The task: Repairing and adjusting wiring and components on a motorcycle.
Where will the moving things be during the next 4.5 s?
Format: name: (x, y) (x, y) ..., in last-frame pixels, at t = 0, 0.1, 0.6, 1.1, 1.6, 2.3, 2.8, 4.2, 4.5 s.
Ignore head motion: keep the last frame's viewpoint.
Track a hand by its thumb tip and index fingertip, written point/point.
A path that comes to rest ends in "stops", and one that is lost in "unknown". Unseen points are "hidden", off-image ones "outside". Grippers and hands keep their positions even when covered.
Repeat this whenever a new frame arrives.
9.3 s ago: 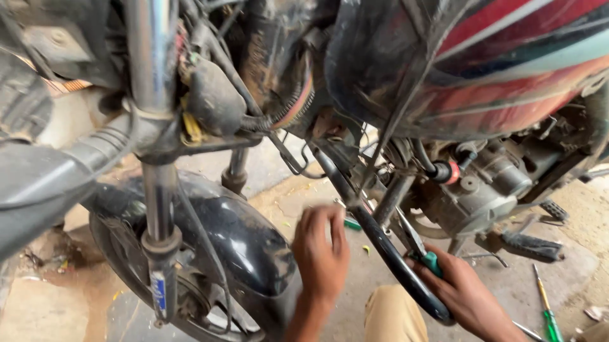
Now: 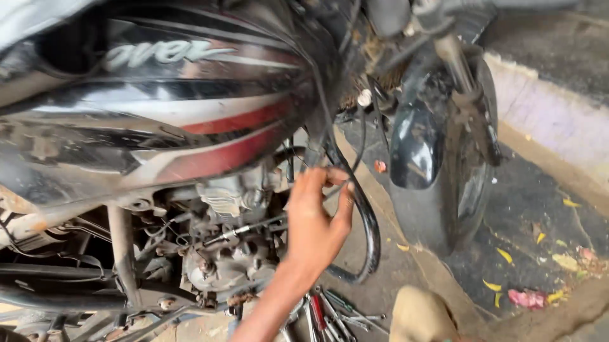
teal-handled pliers: hidden (445, 299) (396, 199) (382, 191) (379, 194) (371, 191) (369, 188) (347, 232) (371, 191)
left hand: (340, 181)/(332, 170) (349, 193)/(342, 184) (344, 172)/(337, 177) (339, 171)/(336, 172) (338, 172)/(337, 171) (337, 171)/(339, 168) (334, 173)/(336, 171) (344, 172)/(341, 165) (339, 171)/(340, 166)

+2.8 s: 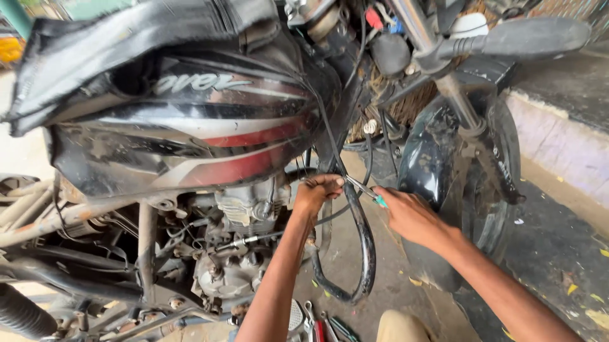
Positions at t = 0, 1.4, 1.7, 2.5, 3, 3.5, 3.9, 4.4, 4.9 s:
teal-handled pliers: (371, 195) (346, 235) (371, 196) (350, 229) (363, 215) (353, 232) (366, 194) (353, 244) hidden
left hand: (339, 179)/(341, 177) (345, 176)/(344, 170) (342, 176)/(343, 172) (350, 177)/(349, 175) (349, 178)/(349, 173) (346, 178)/(347, 173) (344, 177)/(345, 172) (364, 192)/(336, 169) (365, 194)/(348, 172)
right hand: (385, 210)/(375, 189) (353, 212)/(350, 215) (374, 207)/(371, 188) (354, 213)/(351, 212) (361, 217)/(358, 208) (355, 221)/(354, 215) (381, 219)/(376, 203) (360, 205)/(358, 202) (372, 214)/(370, 196)

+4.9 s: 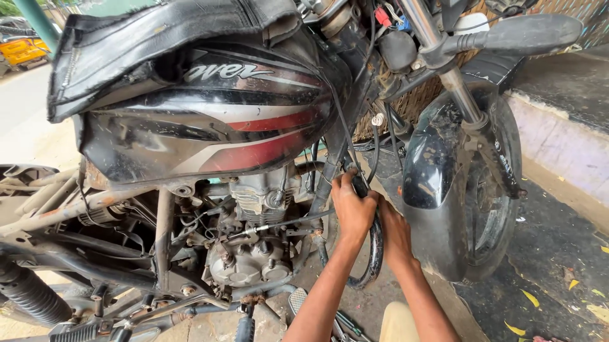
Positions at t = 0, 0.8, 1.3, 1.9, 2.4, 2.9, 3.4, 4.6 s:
teal-handled pliers: hidden hidden hidden (383, 212) (379, 232) (375, 250) hidden (377, 246)
right hand: (377, 213)/(376, 195) (371, 217)/(370, 203) (377, 218)/(376, 199) (395, 224)/(389, 202) (393, 220)/(387, 203) (379, 211)/(369, 206) (380, 221)/(382, 205) (384, 214)/(375, 210)

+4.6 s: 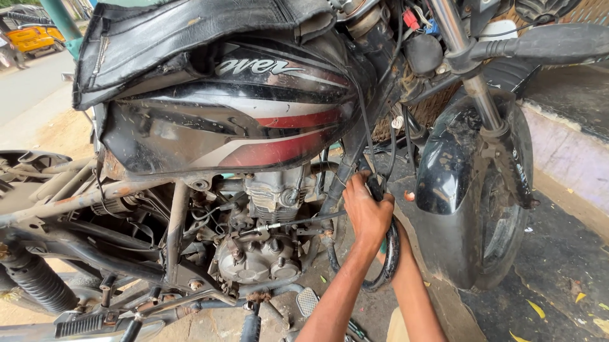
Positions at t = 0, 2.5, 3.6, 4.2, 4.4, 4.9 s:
teal-handled pliers: (383, 245) hidden (342, 312) stops
left hand: (385, 198)/(366, 174) (362, 186)/(361, 179) (368, 173)/(365, 166) (367, 179)/(366, 172) (363, 175)/(362, 171) (373, 182)/(362, 181)
right hand: (393, 213)/(384, 209) (471, 328)/(470, 314) (379, 188)/(388, 171) (381, 188)/(383, 176) stops

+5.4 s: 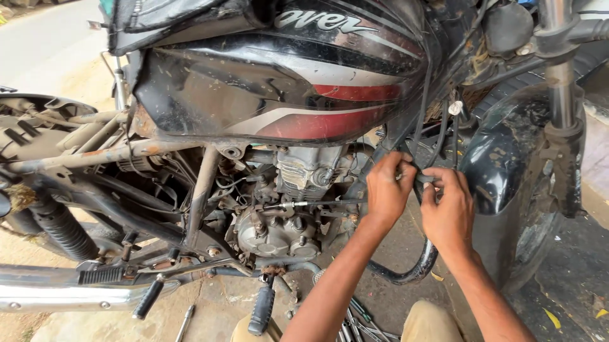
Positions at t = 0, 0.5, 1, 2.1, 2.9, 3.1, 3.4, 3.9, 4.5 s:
thin black tank cover strap: (422, 106) (417, 107) (419, 104) (421, 102) (399, 155) (413, 147) stops
left hand: (411, 168)/(406, 159) (407, 170)/(401, 166) (403, 159)/(398, 154) (406, 157)/(404, 156) (343, 247)/(361, 258) (276, 208)/(279, 204) (203, 163)/(239, 162) (198, 158)/(234, 164) (226, 176)/(202, 171)
right hand: (429, 184)/(429, 170) (432, 184)/(432, 169) (419, 170)/(423, 147) (411, 184)/(418, 178) (397, 207)/(413, 195) (395, 222)/(415, 204) (395, 216)/(409, 199) (392, 214)/(406, 198) (399, 185)/(427, 156)

